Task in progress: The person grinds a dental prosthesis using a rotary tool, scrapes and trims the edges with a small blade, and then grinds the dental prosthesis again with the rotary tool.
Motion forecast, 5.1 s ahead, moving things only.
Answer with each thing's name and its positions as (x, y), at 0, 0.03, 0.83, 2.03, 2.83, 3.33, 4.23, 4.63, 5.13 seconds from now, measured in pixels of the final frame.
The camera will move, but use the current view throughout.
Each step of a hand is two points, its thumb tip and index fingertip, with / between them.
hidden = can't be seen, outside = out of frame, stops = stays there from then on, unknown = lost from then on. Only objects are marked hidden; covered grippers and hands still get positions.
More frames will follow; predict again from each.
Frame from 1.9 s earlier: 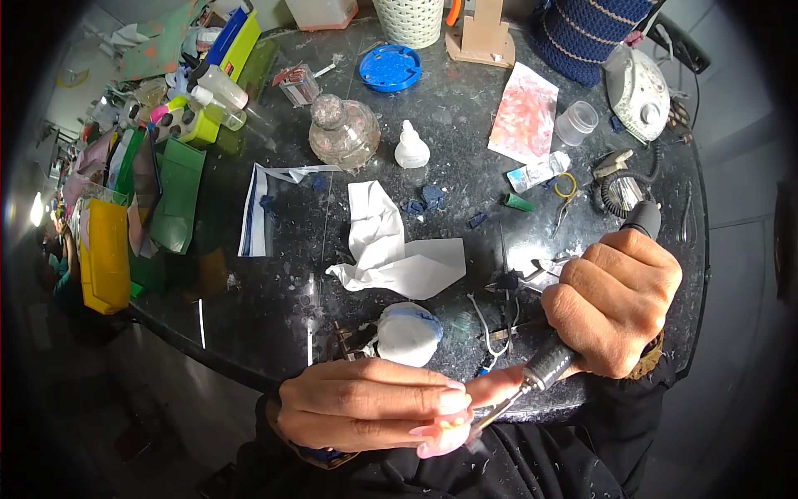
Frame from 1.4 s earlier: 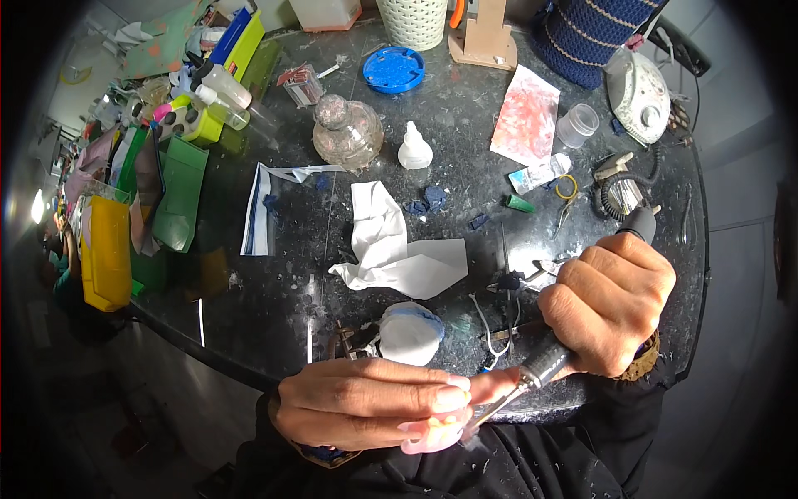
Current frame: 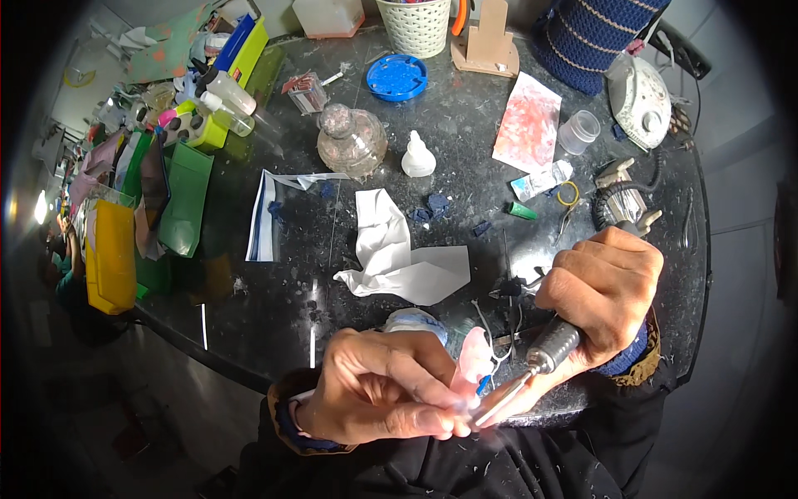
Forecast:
pink dental prosthesis: (471, 368) (486, 372) (486, 362) (488, 362) (486, 360) (477, 343) (477, 335) (484, 336) (485, 330)
dark gray rotary tool handpiece: (559, 339) (569, 345) (569, 348) (569, 358) (567, 356) (571, 354) (576, 346) (626, 263) (622, 321)
left hand: (440, 428)/(451, 406) (442, 428)/(456, 408) (452, 414)/(473, 392) (456, 398)/(478, 391) (458, 396)/(473, 391) (460, 373)/(475, 371) (462, 372)/(471, 365) (445, 360)/(478, 350) (468, 401)/(475, 357)
right hand: (497, 380)/(573, 306) (498, 375)/(575, 309) (538, 349)/(595, 305) (562, 343)/(593, 299) (557, 341)/(590, 294) (575, 315)/(596, 283) (575, 318)/(600, 269) (547, 283)/(623, 243) (565, 331)/(606, 290)

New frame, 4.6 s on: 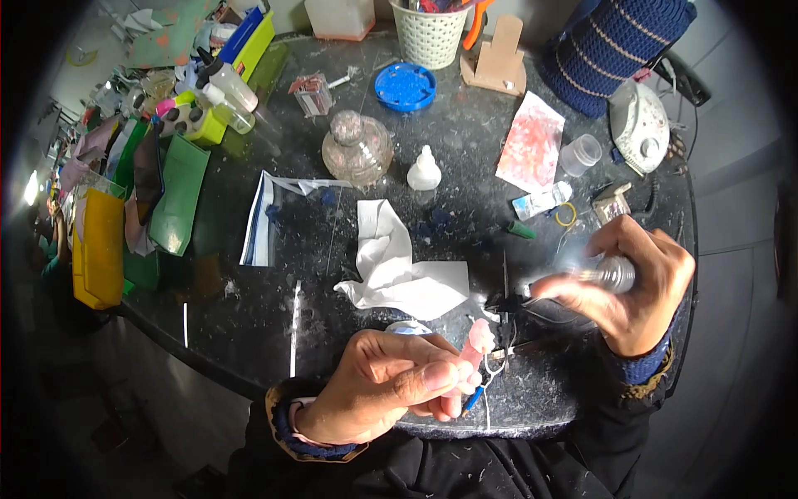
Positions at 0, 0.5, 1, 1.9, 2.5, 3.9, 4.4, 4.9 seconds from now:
pink dental prosthesis: (475, 347) (475, 341) (480, 360) (490, 389) (482, 389) (505, 358) (483, 390) (481, 434)
dark gray rotary tool handpiece: (611, 274) (607, 329) (573, 307) (568, 381) (569, 382) (557, 415) (561, 432) (553, 386)
left hand: (438, 371)/(469, 361) (460, 410)/(466, 368) (463, 403)/(460, 387) (475, 403)/(483, 403) (462, 388)/(468, 395) (495, 404)/(492, 390) (495, 400)/(499, 372) (487, 429)/(502, 409)
right hand: (534, 294)/(608, 255) (551, 339)/(591, 298) (551, 314)/(564, 293) (510, 381)/(581, 366) (517, 380)/(588, 355) (528, 385)/(515, 370) (514, 411)/(529, 397) (511, 386)/(567, 365)

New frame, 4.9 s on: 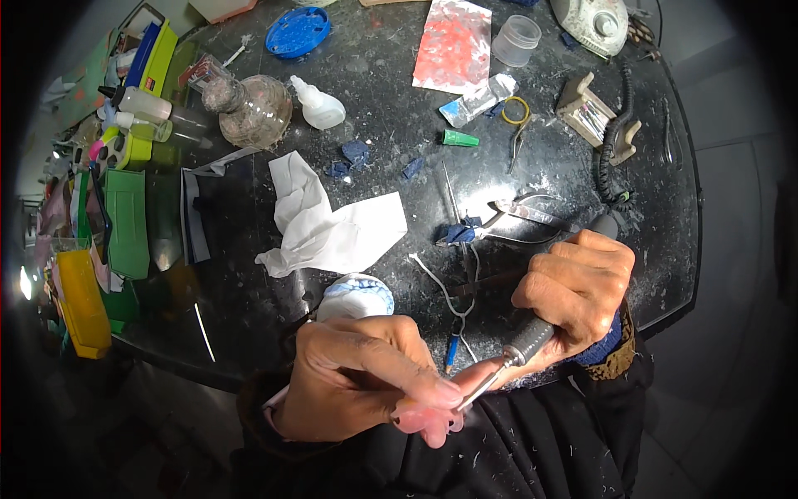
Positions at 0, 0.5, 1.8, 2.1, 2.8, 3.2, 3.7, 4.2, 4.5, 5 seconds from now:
pink dental prosthesis: (428, 419) (412, 411) (400, 390) (403, 394) (422, 445) (435, 442) (431, 433) (425, 421) (435, 418) (437, 424)
dark gray rotary tool handpiece: (534, 337) (531, 350) (541, 339) (547, 334) (546, 362) (538, 349) (544, 355) (521, 358) stops
left hand: (442, 409)/(446, 389) (435, 386)/(439, 388) (399, 390)/(386, 364) (386, 420)/(373, 382) (445, 435)/(451, 430) (448, 424)/(453, 415) (439, 425)/(445, 401) (448, 425)/(395, 447) (427, 417)/(430, 458) (408, 414)/(419, 461)
right hand: (479, 343)/(548, 306) (465, 364)/(547, 308) (465, 362)/(558, 307) (506, 347)/(549, 292) (485, 365)/(558, 312) (508, 346)/(545, 292) (505, 348)/(560, 291) (449, 396)/(537, 336) (459, 399)/(531, 335) (462, 402)/(524, 339)

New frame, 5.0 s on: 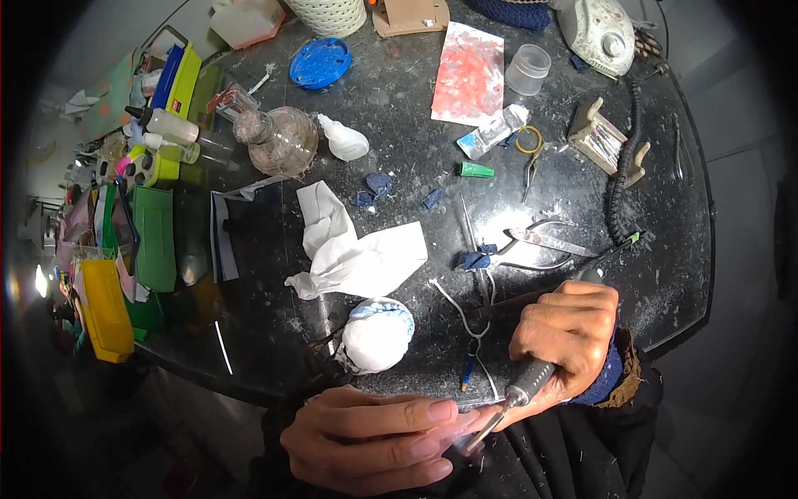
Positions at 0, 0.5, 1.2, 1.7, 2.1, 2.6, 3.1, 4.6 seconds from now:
pink dental prosthesis: (451, 432) (452, 427) (486, 383) (466, 352) (426, 419) (446, 430) (465, 422) hidden
dark gray rotary tool handpiece: (532, 378) (533, 371) (588, 375) (571, 398) (554, 369) (545, 364) (550, 371) (545, 370)
left hand: (426, 423)/(433, 464) (447, 419)/(455, 458) (442, 392)/(431, 398) (472, 393)/(461, 375) (457, 412)/(449, 400) (457, 422)/(429, 427) (473, 422)/(453, 424) unknown
right hand: (476, 413)/(535, 355) (478, 405)/(535, 348) (508, 382)/(496, 366) (502, 382)/(500, 361) (485, 412)/(519, 348) (503, 396)/(550, 349) (499, 379)/(571, 332) (548, 357)/(564, 325)

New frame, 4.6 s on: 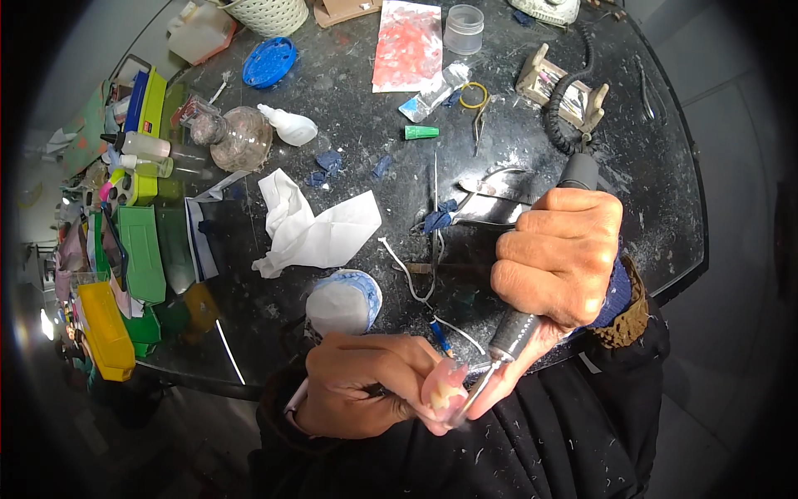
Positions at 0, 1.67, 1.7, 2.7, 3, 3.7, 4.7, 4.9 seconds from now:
pink dental prosthesis: hidden (452, 396) (453, 397) (446, 413) (447, 415) (447, 426) (446, 456) (442, 454)
dark gray rotary tool handpiece: (516, 329) (522, 337) (523, 337) (513, 341) (512, 346) (505, 345) (514, 354) (518, 358)
right hand: (520, 315)/(529, 276) (517, 319)/(536, 280) (519, 318)/(539, 279) (480, 370)/(530, 291) (526, 319)/(522, 291) (487, 348)/(508, 292) (467, 404)/(514, 309) (474, 411)/(518, 315)

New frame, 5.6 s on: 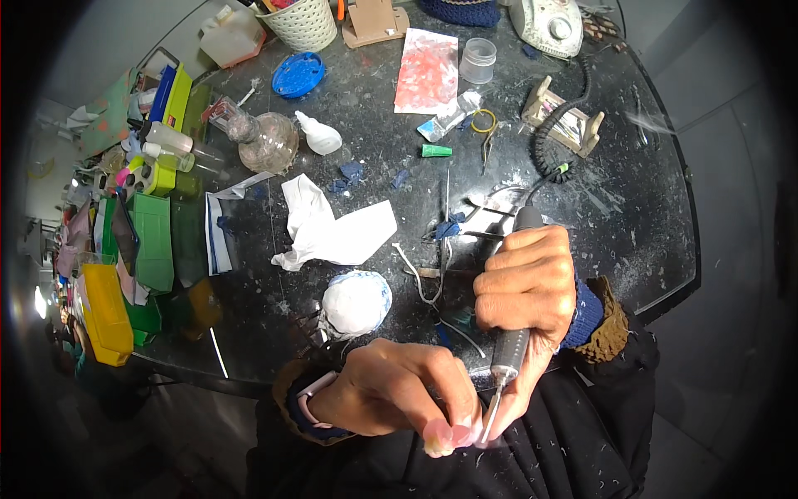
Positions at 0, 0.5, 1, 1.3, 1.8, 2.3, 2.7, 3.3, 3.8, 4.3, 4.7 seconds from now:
pink dental prosthesis: (446, 437) (448, 399) (465, 397) (461, 397) (420, 382) (286, 296) (291, 318) (298, 362) (335, 345) (349, 319) (368, 334)
dark gray rotary tool handpiece: (510, 348) (507, 339) (513, 339) (506, 345) (580, 230) (589, 85) (564, 106) (585, 110) stops
wooden-handled wax knife: (458, 274) (458, 274) (458, 274) (458, 274) (458, 274) (458, 274) (458, 274) (473, 271) (487, 282) stops
small flat metal blade: (496, 205) (496, 205) (496, 205) (496, 205) (496, 205) (496, 205) (496, 205) (496, 205) (513, 188) hidden hidden
left hand: (427, 440)/(433, 438) (445, 403)/(411, 414) (454, 428)/(440, 418) (460, 405)/(419, 414) (409, 427)/(389, 405) (274, 327)/(282, 311) (256, 354)/(279, 331) (328, 399)/(288, 377) (347, 355)/(326, 287) (346, 334)/(329, 313) (357, 347)/(335, 321)
right hand: (475, 413)/(511, 314) (473, 400)/(518, 306) (474, 392)/(532, 302) (468, 391)/(525, 303) (547, 280)/(579, 176) (577, 82)/(593, 53) (534, 127)/(560, 81) (516, 270)/(538, 255) (562, 214)/(553, 196) (545, 187)/(525, 169) (567, 204)/(561, 196)

